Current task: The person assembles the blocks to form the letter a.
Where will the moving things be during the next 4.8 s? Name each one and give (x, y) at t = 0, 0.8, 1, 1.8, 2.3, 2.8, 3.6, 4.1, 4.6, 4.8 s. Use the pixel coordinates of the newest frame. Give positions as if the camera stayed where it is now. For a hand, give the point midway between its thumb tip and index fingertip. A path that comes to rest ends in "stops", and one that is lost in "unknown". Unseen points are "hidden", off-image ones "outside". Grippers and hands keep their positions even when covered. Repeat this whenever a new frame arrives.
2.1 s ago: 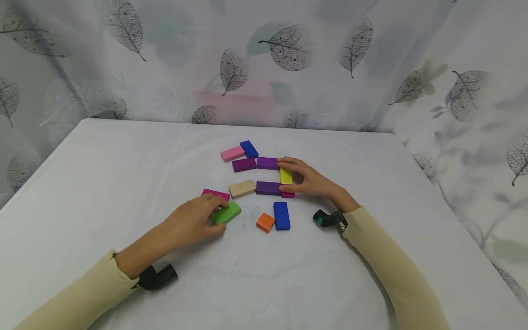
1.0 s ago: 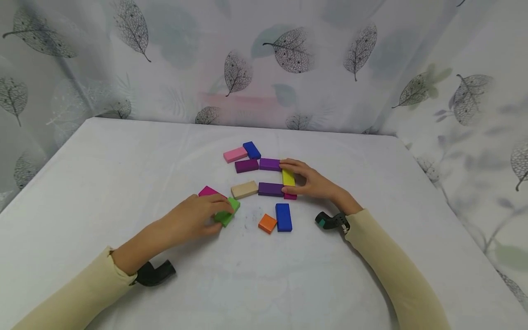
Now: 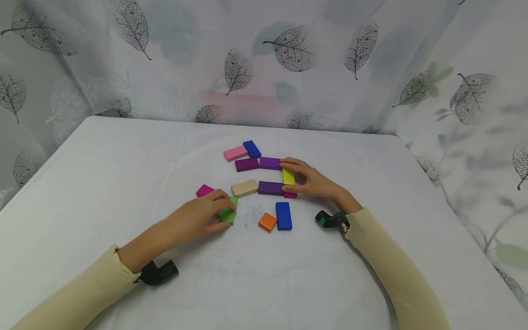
long magenta block: (206, 191) (206, 191) (210, 196) (209, 195) (214, 196) (227, 208) (238, 232) (241, 237) stops
left hand: (233, 219) (221, 203) (216, 199) (211, 197) (217, 198) (231, 210) (242, 234) (245, 240) (247, 238) (250, 237)

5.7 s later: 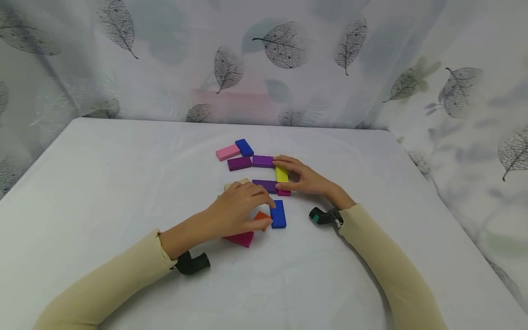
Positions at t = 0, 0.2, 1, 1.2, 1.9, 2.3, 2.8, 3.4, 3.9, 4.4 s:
blue block: (278, 214) (278, 214) (283, 213) (285, 210) (286, 207) stops
orange square block: (262, 218) (262, 218) (262, 218) (262, 218) (262, 218) (262, 218) (262, 218) (261, 220) (270, 224) (279, 228)
left hand: (274, 216) (278, 214) (283, 215) (286, 213) (287, 211) (287, 210) (281, 209) (271, 224) (274, 228) (280, 232)

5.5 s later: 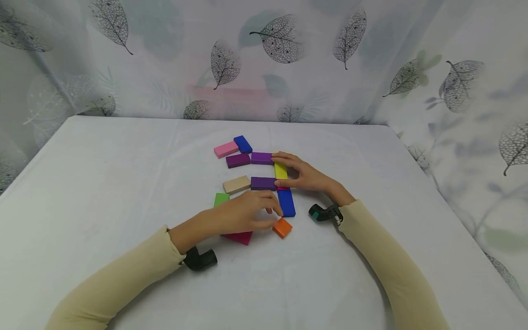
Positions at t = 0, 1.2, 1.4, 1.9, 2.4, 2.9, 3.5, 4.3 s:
left hand: (281, 223) (275, 209) (269, 196) (256, 173) (245, 154) (242, 145) (247, 145) (247, 143)

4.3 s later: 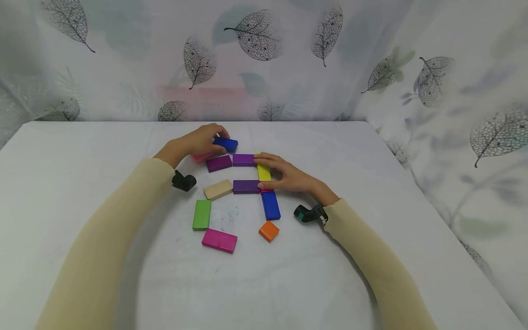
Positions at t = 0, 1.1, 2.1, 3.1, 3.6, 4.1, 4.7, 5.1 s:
blue block: (226, 145) (222, 149) (238, 181) (251, 226) (257, 251) (252, 255) (251, 248) (253, 245)
left hand: (227, 144) (224, 150) (242, 183) (254, 230) (262, 252) (257, 257) (257, 249) (260, 244)

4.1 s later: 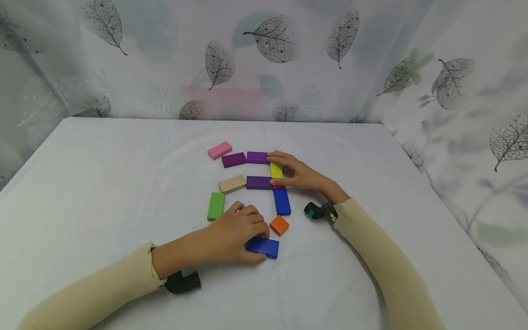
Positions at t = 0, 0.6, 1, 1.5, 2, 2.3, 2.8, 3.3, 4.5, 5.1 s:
blue block: (263, 247) (263, 240) (264, 238) (265, 237) (263, 235) (263, 234) (265, 232) (264, 232) (261, 236) (261, 236)
left hand: (268, 249) (268, 242) (271, 238) (273, 239) (270, 236) (272, 235) (283, 230) (278, 228) (252, 239) (227, 200)

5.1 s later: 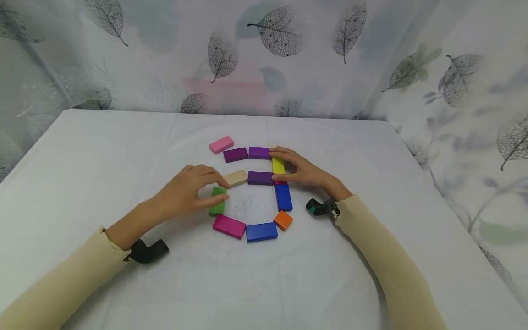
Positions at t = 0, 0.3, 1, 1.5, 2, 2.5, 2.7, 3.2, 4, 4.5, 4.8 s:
light pink block: (221, 145) (221, 145) (221, 145) (222, 145) (223, 145) (220, 147) (219, 148) (213, 150) (214, 156) (226, 159) (233, 163)
left hand: (229, 195) (223, 178) (225, 157) (227, 147) (226, 147) (223, 149) (223, 149) (218, 151) (217, 158) (230, 159) (237, 165)

